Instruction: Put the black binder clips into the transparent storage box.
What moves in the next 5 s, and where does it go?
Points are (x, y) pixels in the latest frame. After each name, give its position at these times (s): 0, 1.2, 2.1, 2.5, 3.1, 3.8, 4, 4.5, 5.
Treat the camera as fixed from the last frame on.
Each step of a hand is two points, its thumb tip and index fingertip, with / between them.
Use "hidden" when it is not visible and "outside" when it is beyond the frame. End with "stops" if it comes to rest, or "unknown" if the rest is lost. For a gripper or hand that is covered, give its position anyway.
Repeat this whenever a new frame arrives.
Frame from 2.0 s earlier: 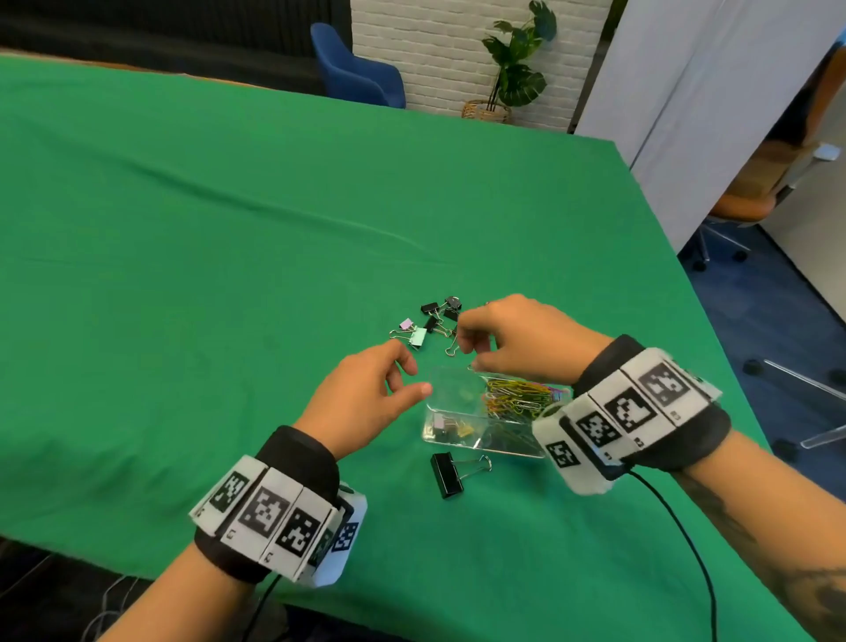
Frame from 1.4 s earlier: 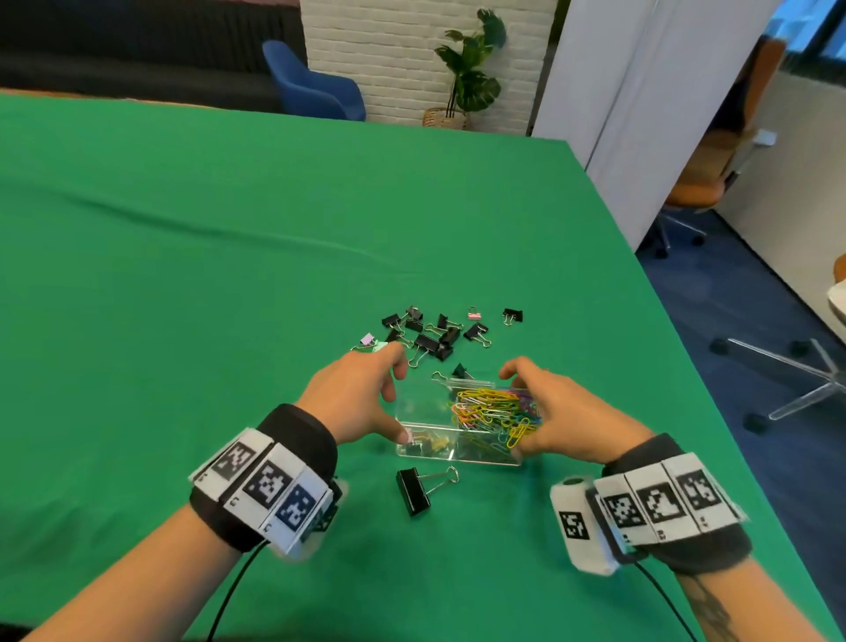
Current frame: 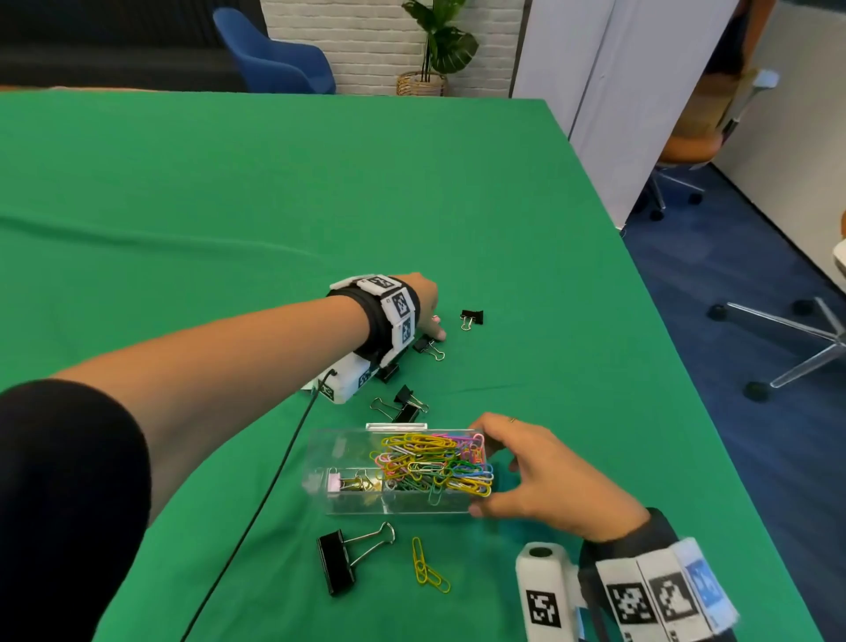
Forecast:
small pink binder clip: hidden (438, 320) (431, 322) (429, 326) (412, 332) (384, 343) (374, 347) (331, 398) (340, 441)
small black binder clip: (472, 318) (472, 318) (472, 318) (472, 318) (474, 319) (437, 261) hidden hidden hidden
left hand: (449, 331)/(416, 322) (408, 354)/(417, 341) (431, 323)/(437, 305) (431, 331)/(431, 318) (485, 307)/(461, 306) (467, 285)/(458, 275) (410, 375)/(408, 367) (362, 457)/(366, 407) (356, 477)/(358, 453)

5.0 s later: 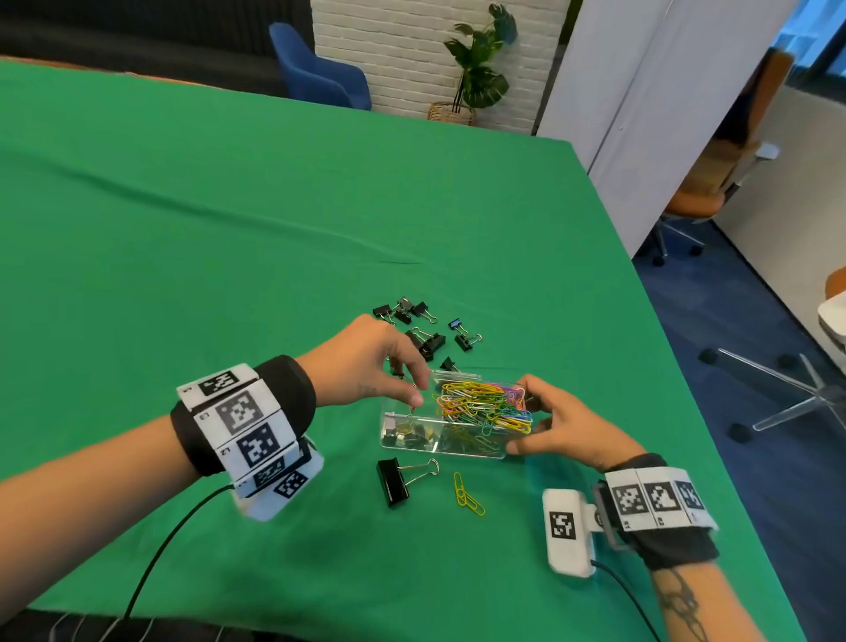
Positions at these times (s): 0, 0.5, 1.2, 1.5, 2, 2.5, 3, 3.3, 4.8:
yellow paper clips: (465, 495) (465, 495) (474, 514) (473, 501) (492, 389) hidden hidden hidden hidden
small lilac binder clip: hidden hidden (358, 329) (358, 329) (358, 329) (358, 329) (358, 329) (358, 329) (381, 308)
small pink binder clip: (403, 385) (406, 421) stops
left hand: (430, 403)/(429, 387) (435, 397)/(436, 370) (444, 487)/(464, 495) (466, 478)/(471, 481) (501, 373)/(498, 369) (505, 367)/(503, 367) (358, 302)/(360, 298) (356, 307)/(368, 304) (389, 309)/(389, 308)
right hand: (506, 453)/(505, 410) (537, 490)/(544, 445) (558, 483)/(579, 469) (558, 484)/(577, 472) (559, 484)/(575, 474) (560, 474)/(573, 467) (563, 416)/(565, 407) (542, 417)/(554, 393) (462, 358)/(465, 340)

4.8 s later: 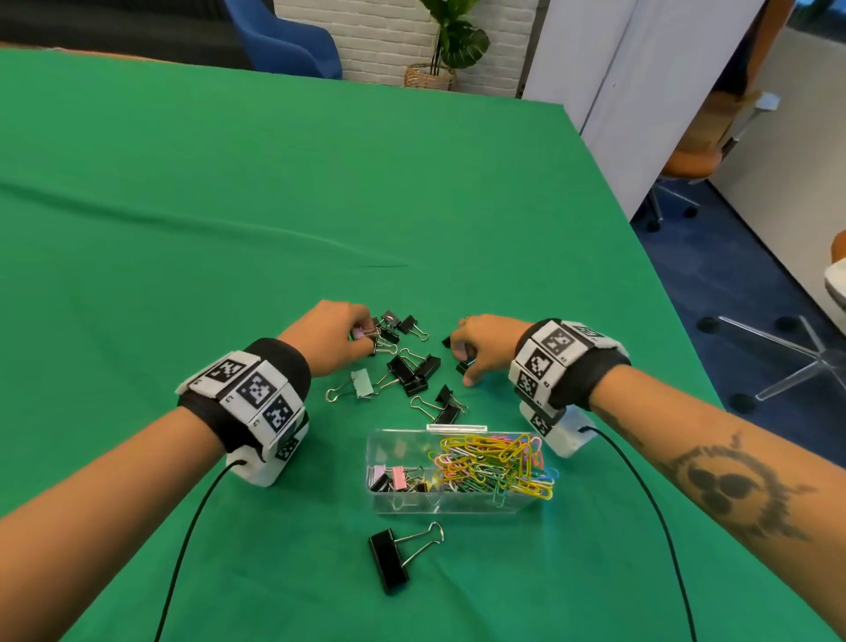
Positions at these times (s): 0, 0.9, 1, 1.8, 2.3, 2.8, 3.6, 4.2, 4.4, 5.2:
large black binder clip: (390, 559) (390, 559) (390, 559) (390, 559) (390, 559) (390, 559) (390, 559) (386, 549) (337, 551) (318, 427)
small lilac binder clip: (360, 332) hidden hidden (372, 412) (420, 491) stops
black binder clip: (464, 365) (479, 338) (498, 333) hidden hidden hidden hidden hidden hidden hidden
black binder clip: (446, 396) (446, 396) (446, 396) (445, 394) (446, 399) (410, 418) hidden hidden hidden hidden
dark binder clip: hidden hidden hidden hidden hidden hidden hidden (445, 400) (445, 400) (474, 352)
left hand: (370, 333)/(371, 330) (353, 333)/(344, 355) (353, 338)/(347, 359) (411, 425)/(434, 400) (417, 469)/(410, 448) (396, 538)/(366, 420) (348, 614)/(349, 445) (405, 578)/(377, 509) (355, 588)/(335, 519) (418, 517)/(421, 427)
right hand: (459, 382)/(461, 358) (463, 320)/(474, 336) (484, 323)/(488, 334) (442, 402)/(451, 388) (444, 390)/(446, 383) (400, 447)/(378, 427) (380, 472)/(356, 417) (498, 365)/(501, 358) (522, 355)/(520, 352) (461, 363)/(459, 356)

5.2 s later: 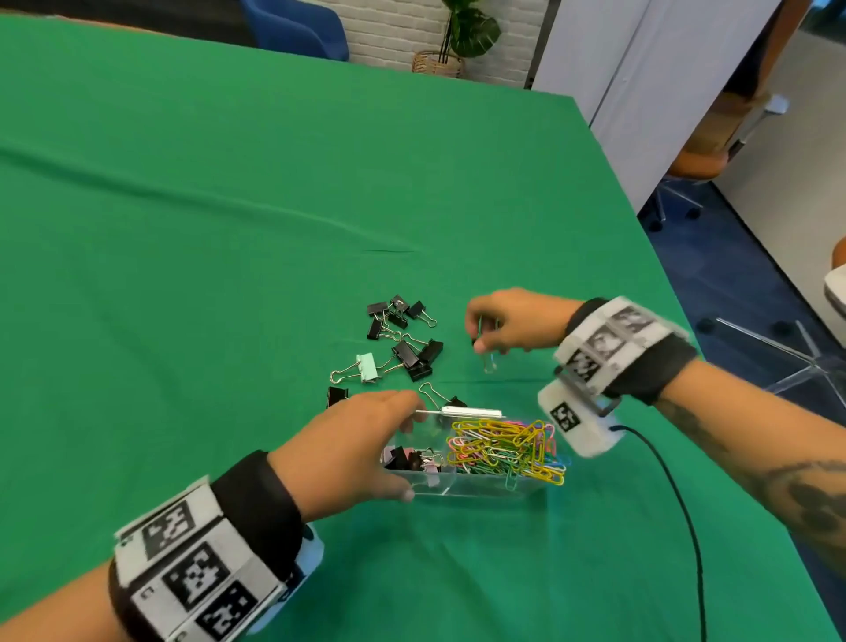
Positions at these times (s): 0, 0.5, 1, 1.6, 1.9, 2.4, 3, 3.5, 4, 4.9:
dark binder clip: (484, 339) (407, 456) hidden hidden hidden hidden hidden hidden hidden hidden
black binder clip: (419, 371) (419, 371) (419, 371) (421, 342) (437, 412) (413, 462) hidden hidden hidden hidden
small black binder clip: (374, 330) (374, 330) (374, 330) (374, 330) (374, 330) (374, 330) (374, 330) (374, 330) (382, 331) (365, 376)
left hand: (427, 497)/(431, 410) (409, 523)/(413, 394) (418, 487)/(411, 425) (419, 485)/(410, 422) (419, 489)/(407, 427) (416, 488)/(409, 429) (373, 458)/(374, 358) (356, 316)/(367, 312) (377, 351)/(383, 320) (382, 411)/(367, 372)
right hand: (471, 349)/(469, 342) (401, 404)/(424, 382) (443, 369)/(426, 355) (427, 347)/(448, 342) (427, 433)/(447, 411) (443, 329)/(456, 323) (411, 320)/(405, 301) (444, 294)/(442, 297) (413, 311)/(420, 314) (406, 373)/(430, 392)

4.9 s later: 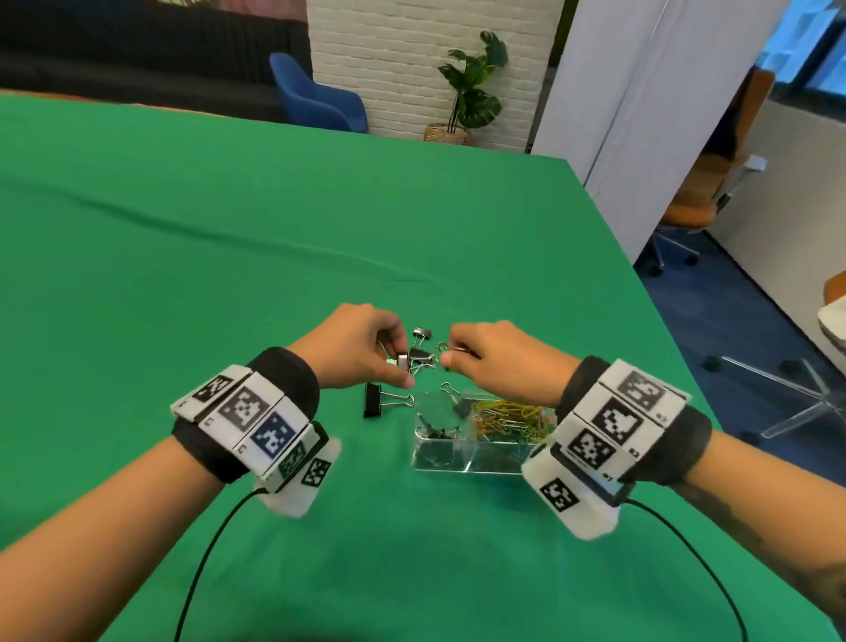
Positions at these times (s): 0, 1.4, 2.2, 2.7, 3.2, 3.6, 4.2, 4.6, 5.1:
transparent storage box: (478, 437) (484, 435) (486, 443) (478, 446) (482, 446) (487, 456) (481, 463) (482, 467) (480, 460)
black binder clip: (433, 319) (433, 319) (485, 352) (430, 374) hidden hidden hidden hidden hidden
black binder clip: (450, 357) (450, 357) (450, 357) (450, 357) (450, 357) (450, 362) (465, 400) (454, 448) (449, 443)
left hand: (416, 384)/(404, 356) (442, 449)/(443, 391) (441, 450)/(447, 390) (440, 450)/(440, 394) (436, 456)/(442, 399) (435, 457)/(445, 399) (432, 459)/(448, 398) (429, 459)/(443, 403) (403, 330)/(404, 324)
right hand: (435, 353)/(454, 366) (520, 339)/(521, 328) (486, 348)/(485, 345) (439, 365)/(422, 367) (489, 342)/(475, 330) (449, 362)/(474, 353) (452, 391)/(460, 380) (435, 431)/(441, 373) (601, 448)/(569, 416)

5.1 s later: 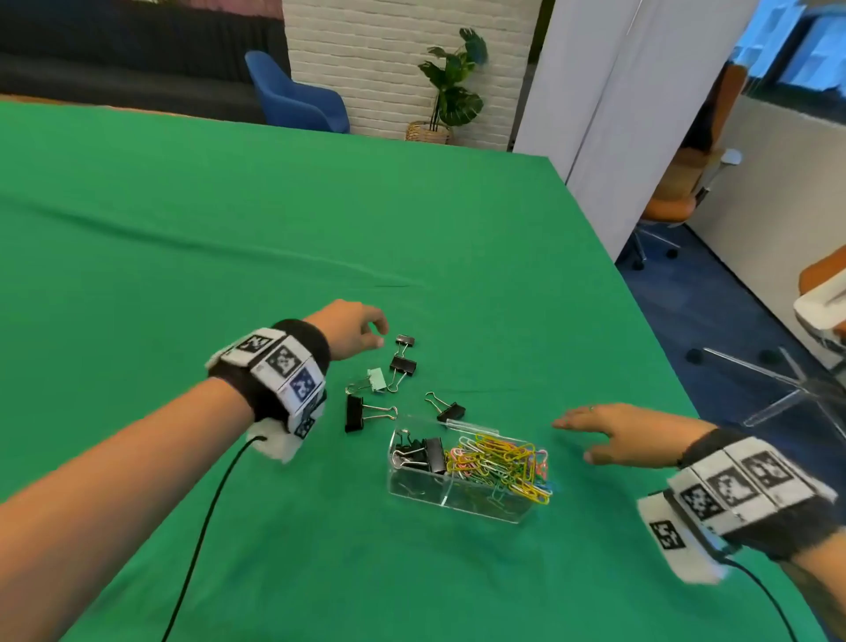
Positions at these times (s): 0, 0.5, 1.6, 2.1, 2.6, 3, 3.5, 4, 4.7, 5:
mint green binder clip: (377, 380) hidden (376, 381) hidden hidden hidden (353, 379) (353, 379) (352, 373) (344, 360)
black binder clip: (451, 413) (451, 413) (451, 413) (451, 413) (442, 406) (414, 410) (427, 433) (433, 453) (414, 443) (414, 443)
left hand: (383, 340)/(384, 334) (409, 345)/(405, 334) (384, 391)/(372, 363) (374, 376)/(362, 352) (444, 429)/(455, 403) (433, 393)/(417, 379) (448, 435)/(413, 443) (423, 436)/(427, 434) (355, 386)/(357, 363) (349, 372)/(347, 356)
right hand: (587, 454)/(554, 422) (580, 459)/(532, 436) (586, 461)/(536, 437) (587, 463)/(536, 438) (587, 463)/(536, 437) (586, 465)/(535, 438) (589, 466)/(535, 436) (588, 466)/(535, 437) (589, 463)/(534, 438) (587, 435)/(543, 415)

